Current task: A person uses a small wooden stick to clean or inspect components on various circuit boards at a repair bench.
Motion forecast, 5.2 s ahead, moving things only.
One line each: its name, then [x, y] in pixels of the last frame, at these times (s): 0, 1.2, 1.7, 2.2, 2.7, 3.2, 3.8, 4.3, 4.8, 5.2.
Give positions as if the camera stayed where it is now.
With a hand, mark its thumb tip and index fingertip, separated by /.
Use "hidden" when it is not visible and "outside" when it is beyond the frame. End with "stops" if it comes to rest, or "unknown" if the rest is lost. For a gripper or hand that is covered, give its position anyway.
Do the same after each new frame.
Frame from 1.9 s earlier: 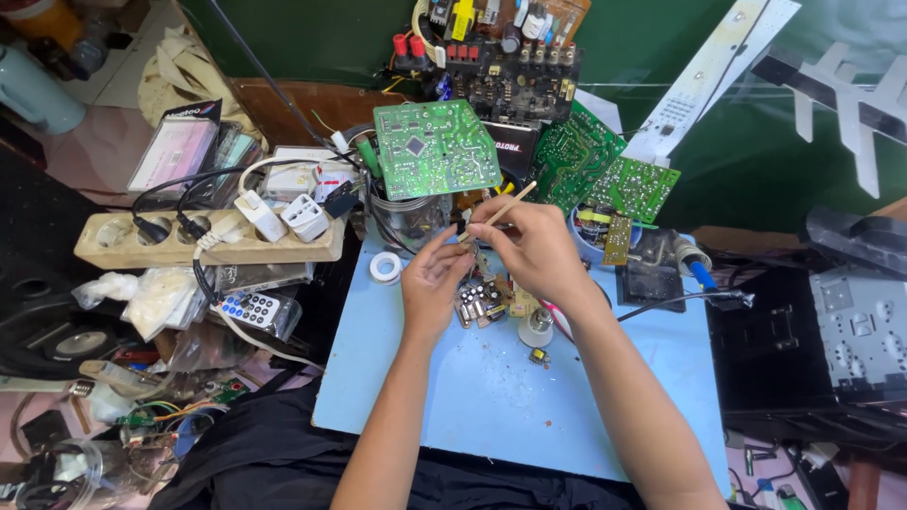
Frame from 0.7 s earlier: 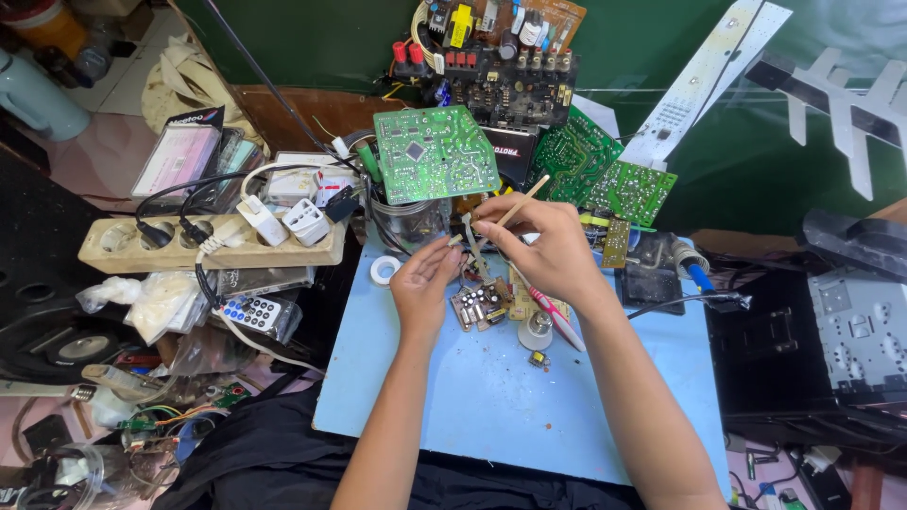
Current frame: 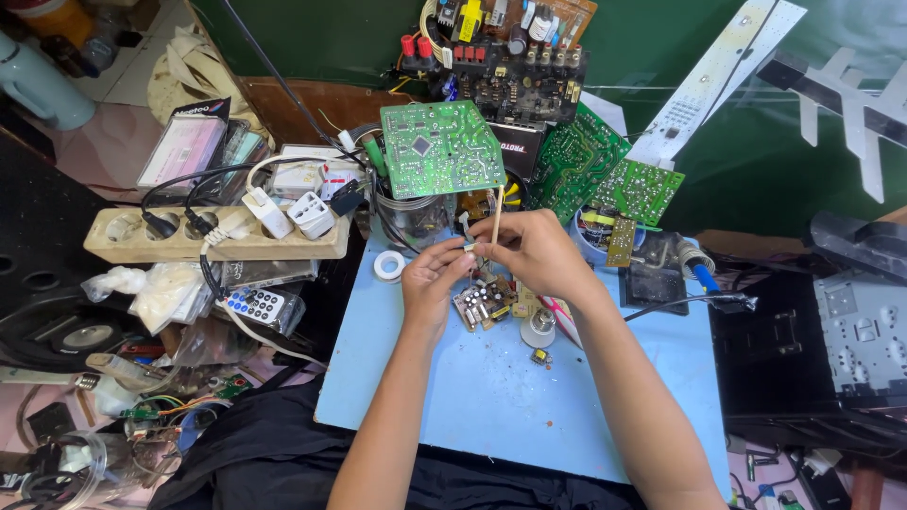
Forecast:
thin wooden stick: [496, 224] [488, 234] [497, 223] [495, 228] [494, 224] [491, 230] [482, 237] [490, 230] [482, 238] [488, 234]
thin wire lead with cream connector: [469, 246] [474, 252] [477, 252] stops
left hand: [473, 258]/[462, 238] [475, 265]/[477, 260] [486, 271]/[480, 265] [481, 267]/[477, 263] [490, 270]/[486, 263] [483, 264]/[481, 260] [480, 265]/[479, 262] [480, 263]/[478, 258] [477, 259]/[476, 256] [487, 268]/[483, 264]
right hand: [477, 250]/[469, 237] [486, 250]/[475, 245] [486, 252]/[481, 235] [489, 260]/[485, 249] [494, 256]/[499, 255] [493, 257]/[499, 260] [481, 253]/[485, 258] [490, 256]/[499, 259] stops

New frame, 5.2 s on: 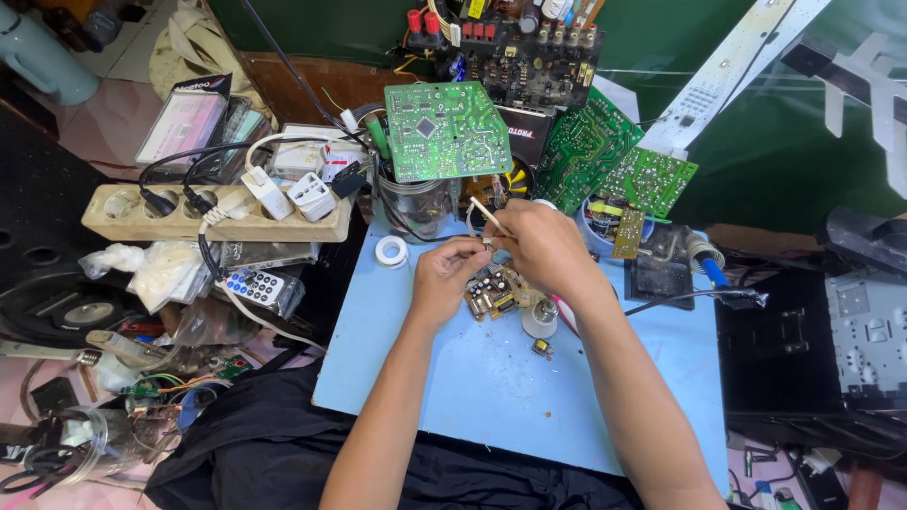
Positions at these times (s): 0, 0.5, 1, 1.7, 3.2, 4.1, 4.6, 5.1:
thin wooden stick: [493, 220] [503, 217] [498, 216] [498, 216] [498, 209] [486, 209] [493, 207] [511, 190]
thin wire lead with cream connector: [488, 242] [495, 246] [486, 242] [486, 244] [488, 241] [477, 239] [479, 233] [462, 220]
left hand: [491, 255]/[487, 251] [488, 252]/[487, 250] [486, 250]/[485, 248] [480, 248]/[479, 244] [478, 244]/[479, 239] stops
right hand: [497, 242]/[506, 250] [505, 251]/[507, 251] [491, 242]/[488, 242] [493, 247]/[492, 245] [499, 249]/[503, 248] [484, 241]/[487, 243] [484, 235]/[488, 235] [489, 217]/[487, 208]

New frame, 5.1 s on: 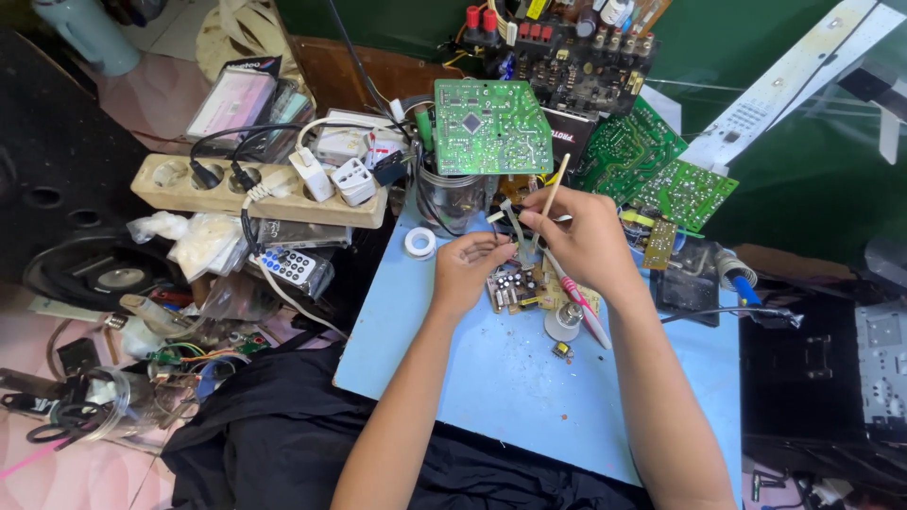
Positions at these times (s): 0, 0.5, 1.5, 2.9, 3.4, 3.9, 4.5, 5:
thin wooden stick: [553, 190] [527, 212] [530, 208] [519, 218] [529, 207] [508, 214] [519, 212] [521, 214]
thin wire lead with cream connector: [496, 217] [465, 218] [455, 224] [447, 227] [445, 232] stops
grey ribbon cable with white connector: [510, 213] [510, 213] [510, 213] [510, 213] [510, 220] [504, 227] [507, 230] [505, 237]
left hand: [514, 247]/[504, 236] [492, 233]/[487, 222] [512, 243]/[500, 233] [497, 240]/[491, 224] stops
right hand: [528, 215]/[526, 206] [520, 258]/[515, 247] [524, 243]/[515, 231] [520, 257]/[514, 252] [515, 238]/[512, 226] [522, 231]/[512, 238] [517, 237]/[514, 237] [517, 233]/[514, 245]

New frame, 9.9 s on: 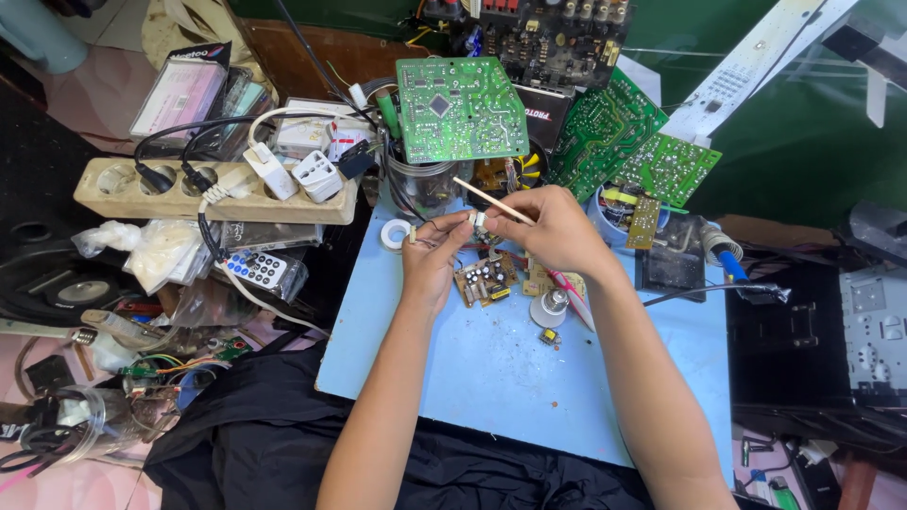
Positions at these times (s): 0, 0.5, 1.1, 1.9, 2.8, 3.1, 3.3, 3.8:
right hand: [496, 227]/[488, 223] [490, 224]/[483, 225] [491, 218]/[486, 226] [491, 219]/[489, 228] [494, 215]/[489, 219] [492, 215]/[490, 220] [490, 215]/[487, 222] [483, 210]/[486, 226]

